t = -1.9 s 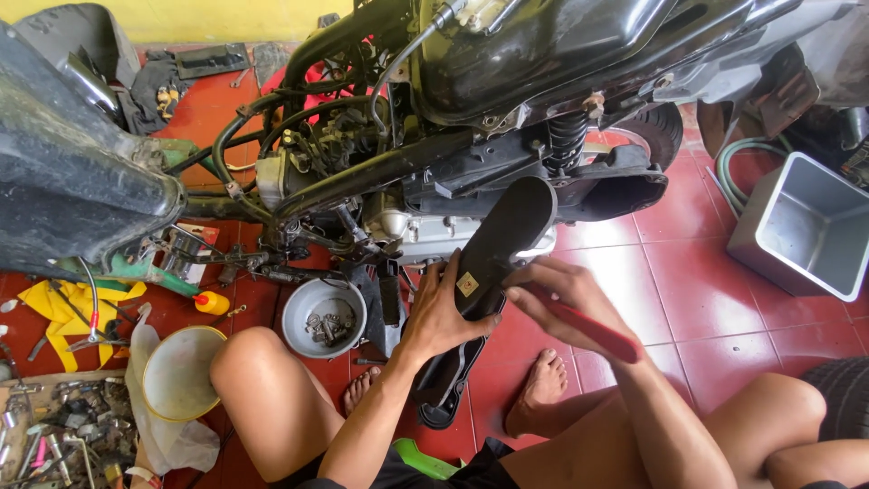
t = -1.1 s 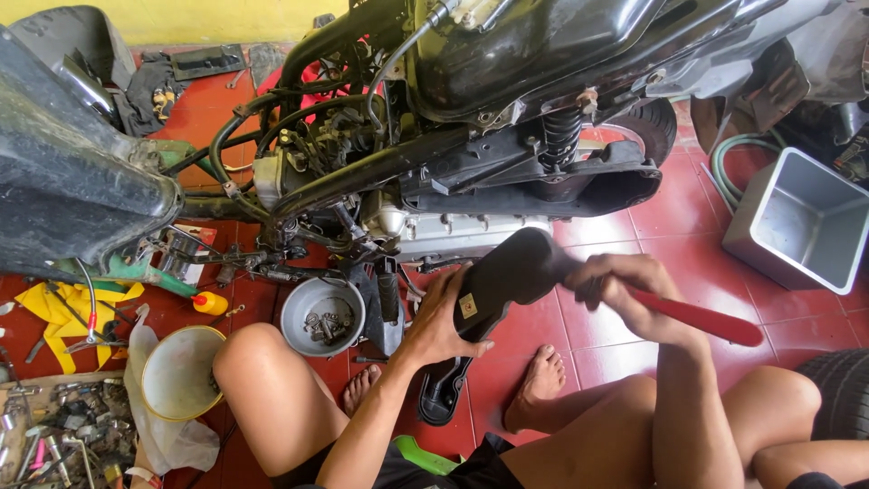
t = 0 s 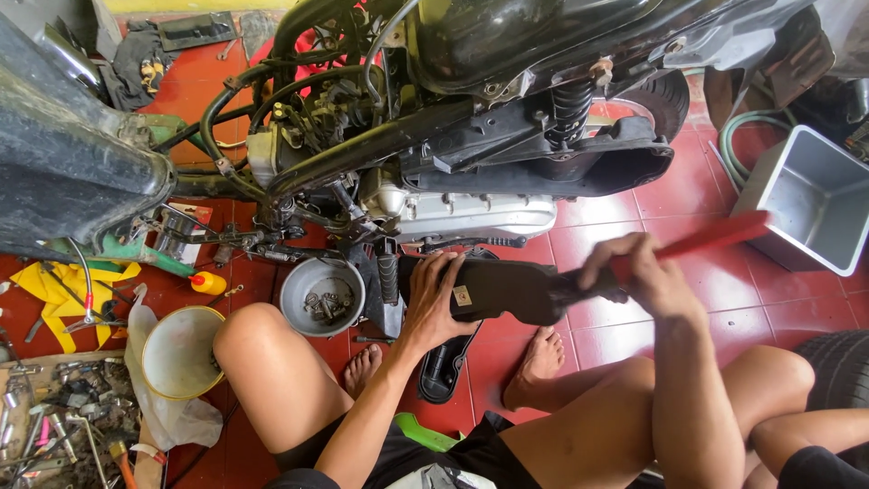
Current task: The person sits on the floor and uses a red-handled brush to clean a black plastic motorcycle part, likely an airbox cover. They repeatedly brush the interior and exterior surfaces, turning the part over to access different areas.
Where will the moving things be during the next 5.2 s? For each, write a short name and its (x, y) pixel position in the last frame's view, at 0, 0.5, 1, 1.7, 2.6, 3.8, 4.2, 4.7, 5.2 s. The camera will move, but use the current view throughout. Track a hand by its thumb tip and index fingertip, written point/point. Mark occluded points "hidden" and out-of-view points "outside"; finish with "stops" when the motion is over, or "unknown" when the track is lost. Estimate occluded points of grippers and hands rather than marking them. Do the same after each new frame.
black plastic air filter panel: (486, 291) (497, 305) (511, 331) (518, 341) (503, 307) (440, 264) (438, 264) (433, 261) (452, 301)
red-handled brush: (659, 254) (571, 219) (560, 245) (572, 239) (623, 268) (534, 311) (550, 292) (521, 313) (580, 286)
left hand: (477, 319)/(462, 257) (482, 326)/(490, 269) (486, 339)/(519, 304) (517, 341)/(535, 354) (497, 311)/(514, 303) (445, 291)/(437, 267) (417, 296)/(415, 272) (428, 288)/(421, 265) (420, 310)/(435, 292)
right hand: (631, 237)/(582, 283) (543, 199)/(539, 260) (528, 230)/(530, 283) (543, 237)/(526, 282) (565, 271)/(540, 280) (490, 298)/(495, 291) (500, 271)/(504, 251) (498, 310)/(512, 313) (531, 254)/(527, 236)

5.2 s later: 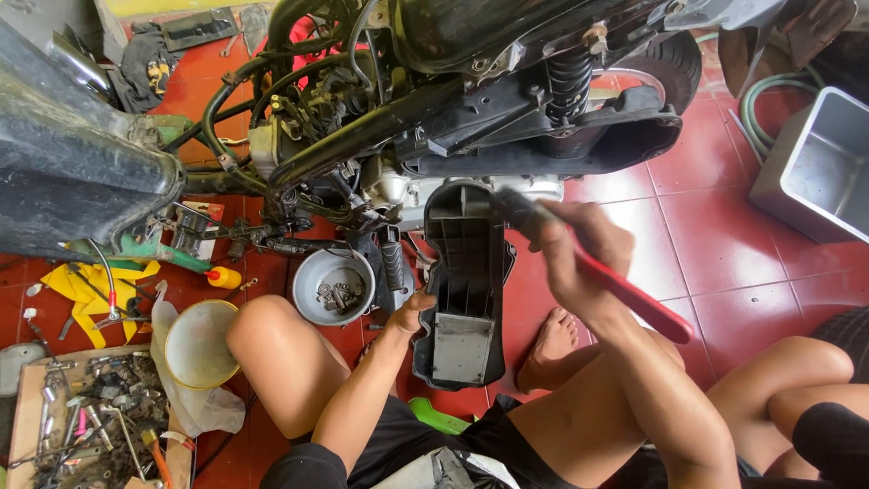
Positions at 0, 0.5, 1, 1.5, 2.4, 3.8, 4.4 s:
black plastic air filter panel: (464, 285) (463, 281) (470, 264) (484, 279) (478, 297) (473, 284) (480, 278)
red-handled brush: (587, 264) (583, 264) (674, 257) (622, 266) (624, 291) (576, 272) (573, 255)
left hand: (432, 296)/(447, 277) (435, 289)/(451, 274) (452, 304)/(469, 278) (458, 318)/(475, 272) (467, 330)/(472, 275) (466, 319)/(469, 273) (469, 316)/(472, 271)
right hand: (536, 233)/(531, 215) (529, 230)/(528, 226) (605, 232)/(603, 212) (574, 255)/(569, 250) (577, 300)/(553, 274) (538, 251)/(529, 245) (533, 257)/(526, 260)

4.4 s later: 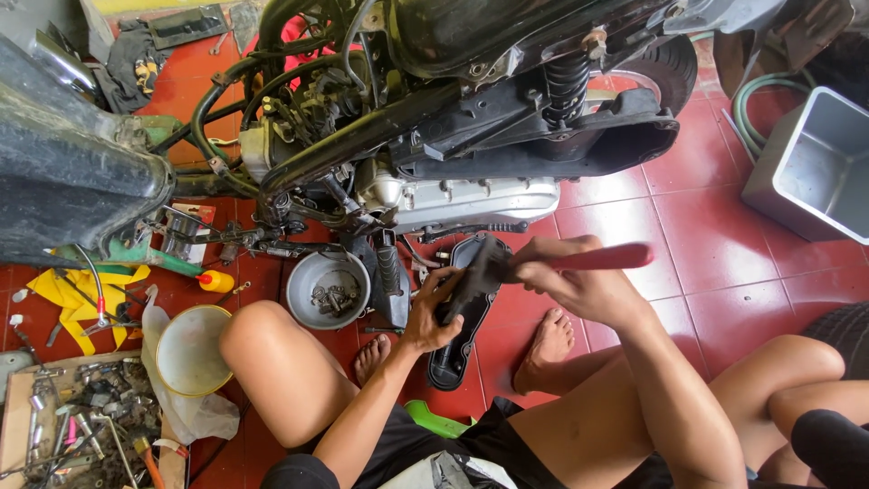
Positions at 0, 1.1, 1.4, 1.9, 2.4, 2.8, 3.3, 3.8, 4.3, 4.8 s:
black plastic air filter panel: (474, 281) (469, 276) (474, 269) (478, 261) (481, 260) (479, 258) (481, 258) (489, 298) (491, 316) (490, 317)
red-handled brush: (568, 261) (583, 248) (575, 251) (624, 225) (626, 233) (565, 256) (621, 246) (597, 266) (573, 241) (604, 232)
left hand: (464, 321)/(466, 275) (471, 319)/(474, 283) (474, 315)/(476, 276) (474, 302)/(479, 264) (474, 306)/(476, 265) (471, 302)/(468, 256) (474, 305)/(474, 267) (481, 322)/(484, 315) (476, 328)/(477, 332) (482, 329)/(469, 335)
right hand: (528, 264)/(520, 265) (533, 245)/(525, 246) (528, 242)/(529, 246) (575, 201)/(570, 220) (570, 218)/(562, 223) (533, 243)/(545, 238) (562, 221)/(566, 217) (551, 239)/(559, 219) (540, 237)/(551, 233) (552, 218)/(556, 236)

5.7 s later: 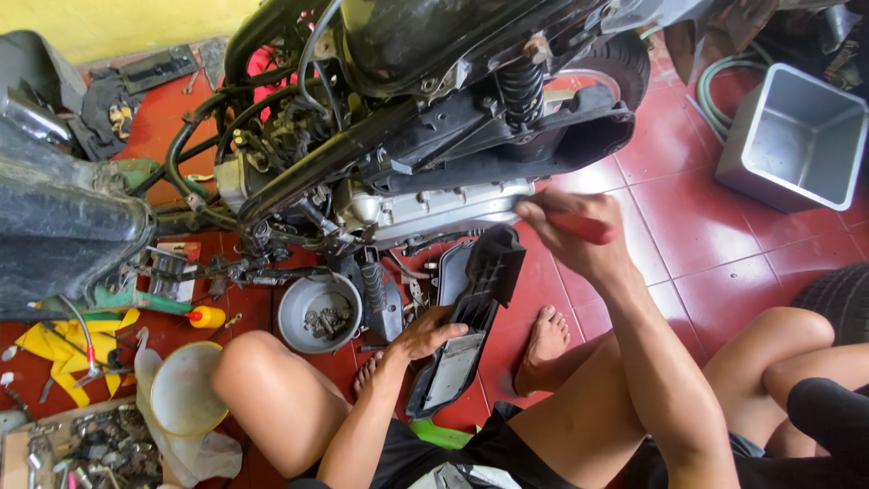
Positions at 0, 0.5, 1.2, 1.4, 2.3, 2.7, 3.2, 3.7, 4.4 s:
black plastic air filter panel: (471, 316) (470, 313) (393, 269) (404, 268) (480, 228) (484, 237) (480, 246) (509, 233) (496, 200)
red-handled brush: (563, 220) (561, 215) (553, 236) (577, 231) (631, 180) (610, 190) (581, 220) (652, 189) (635, 196)
left hand: (473, 327)/(457, 335) (472, 323)/(461, 332) (382, 286)/(384, 263) (387, 281)/(392, 257) (395, 269)/(403, 265) (381, 242)/(387, 237) (394, 243)/(349, 213) (397, 234)/(391, 235) (388, 184)/(375, 201)
right hand: (518, 206)/(528, 213) (520, 208)/(527, 219) (522, 216)/(511, 203) (536, 209)/(527, 227) (616, 153)/(601, 169) (582, 172)/(583, 188) (549, 233)/(554, 240) (633, 169)/(584, 214) (610, 181)/(603, 204)

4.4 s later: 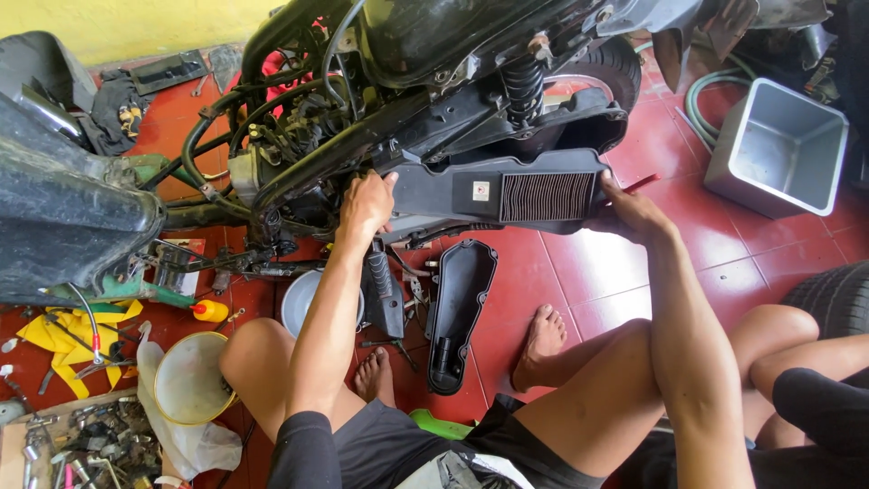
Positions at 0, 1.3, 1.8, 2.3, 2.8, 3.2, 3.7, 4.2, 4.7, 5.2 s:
black plastic air filter panel: (497, 193) (505, 206) (553, 223) (541, 219) (505, 193) (516, 203) (514, 210) (500, 194) (508, 197) (504, 211)
red-handled brush: (627, 190) (637, 192) (688, 163) (692, 163) (668, 169) (687, 179) (667, 167) (655, 172) (672, 168) (666, 159)
left hand: (395, 175)/(381, 192) (408, 215)/(401, 223) (475, 320)/(471, 324) (449, 307)/(449, 310) (373, 210)/(364, 195) (375, 219)/(382, 210) (372, 230)/(388, 240) (363, 218)/(373, 264) (353, 215)/(380, 227) (378, 224)/(380, 212)
right hand: (604, 176)/(598, 200) (619, 175)/(614, 198) (682, 136)/(634, 134) (690, 128)/(636, 130) (647, 141)/(642, 166) (675, 146)/(651, 173) (684, 153)/(637, 136) (643, 142)/(631, 167) (664, 137)/(633, 151) (651, 134)/(647, 124)

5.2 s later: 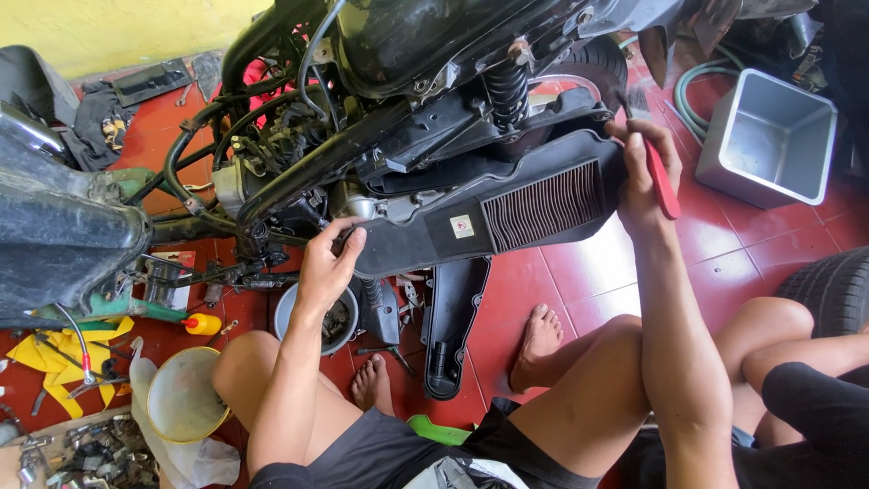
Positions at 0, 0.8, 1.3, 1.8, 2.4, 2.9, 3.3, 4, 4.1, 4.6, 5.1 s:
black plastic air filter panel: (489, 215) (514, 237) (530, 259) (511, 245) (474, 215) (471, 219) (463, 221) (471, 220) (472, 222) (469, 248) (467, 294)
red-handled brush: (649, 156) (663, 143) (592, 172) (584, 163) (514, 193) (519, 174) (584, 163) (510, 252) (532, 236) (566, 216) (546, 222)
left hand: (362, 233)/(364, 220) (417, 286)/(414, 281) (475, 344)/(472, 331) (501, 299)/(489, 270) (475, 275)/(454, 245) (472, 284)/(449, 252) (467, 283)/(445, 255) (466, 279)/(445, 247) (466, 282)/(445, 248) (472, 290)/(464, 253) (458, 279)/(444, 239)
right hand: (632, 132)/(628, 121) (680, 129)/(643, 121) (564, 156)/(564, 160) (587, 131)/(553, 132) (492, 222)/(504, 190) (492, 184)/(502, 183) (610, 132)/(556, 151) (493, 238)/(486, 252) (515, 219)/(507, 232) (537, 196)/(536, 204) (520, 212)/(520, 227)

